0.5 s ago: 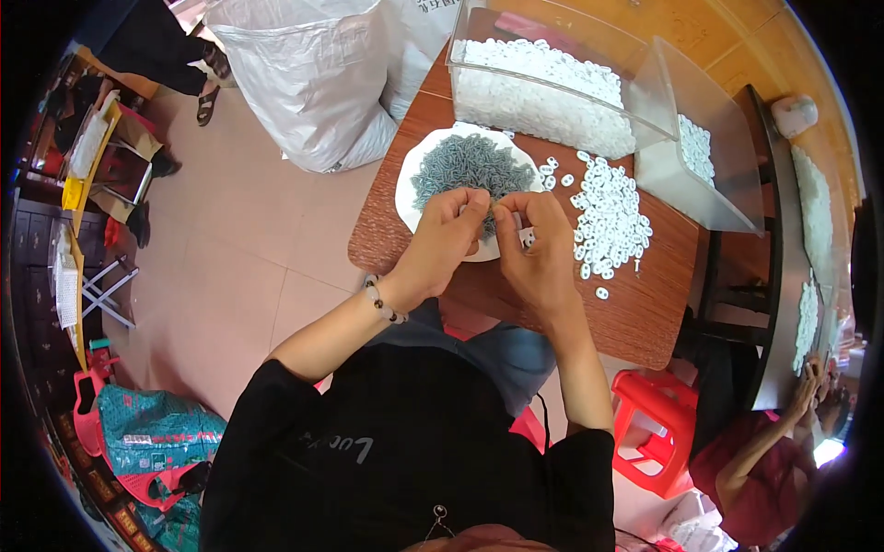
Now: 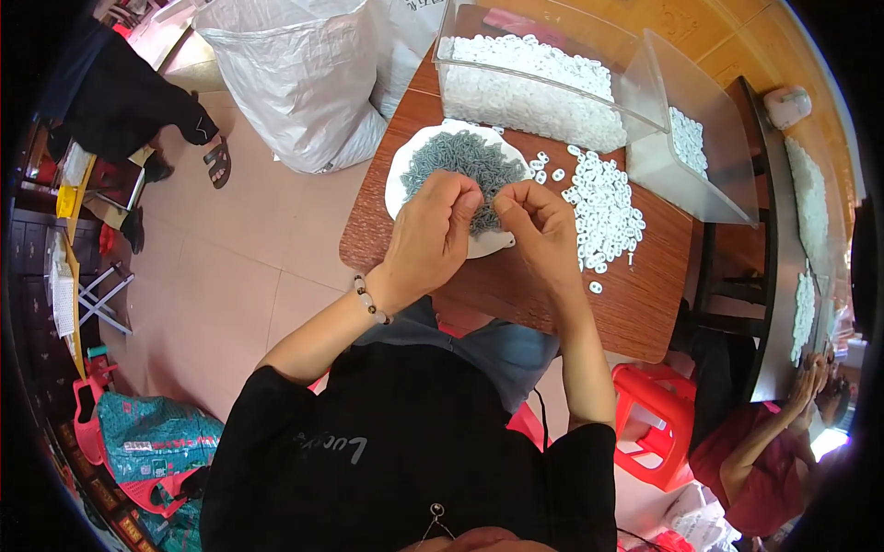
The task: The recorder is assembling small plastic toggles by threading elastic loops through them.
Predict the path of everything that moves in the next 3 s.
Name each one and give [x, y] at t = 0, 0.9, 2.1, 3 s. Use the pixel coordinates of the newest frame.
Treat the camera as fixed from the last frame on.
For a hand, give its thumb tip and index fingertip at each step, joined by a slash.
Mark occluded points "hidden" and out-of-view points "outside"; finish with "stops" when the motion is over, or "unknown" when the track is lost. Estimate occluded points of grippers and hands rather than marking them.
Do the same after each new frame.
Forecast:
white plastic toggle: [507, 240] [524, 230] [535, 284] [547, 293]
white plastic toggle: hidden hidden [471, 275] [483, 289]
grey elastic loop: [488, 201] [485, 205] [518, 272] [523, 292]
left hand: [480, 198]/[472, 196] [480, 203]/[481, 212] [515, 271]/[517, 279] [517, 289]/[518, 295]
right hand: [500, 204]/[497, 210] [495, 207]/[496, 212] [525, 272]/[525, 271] [546, 294]/[544, 276]

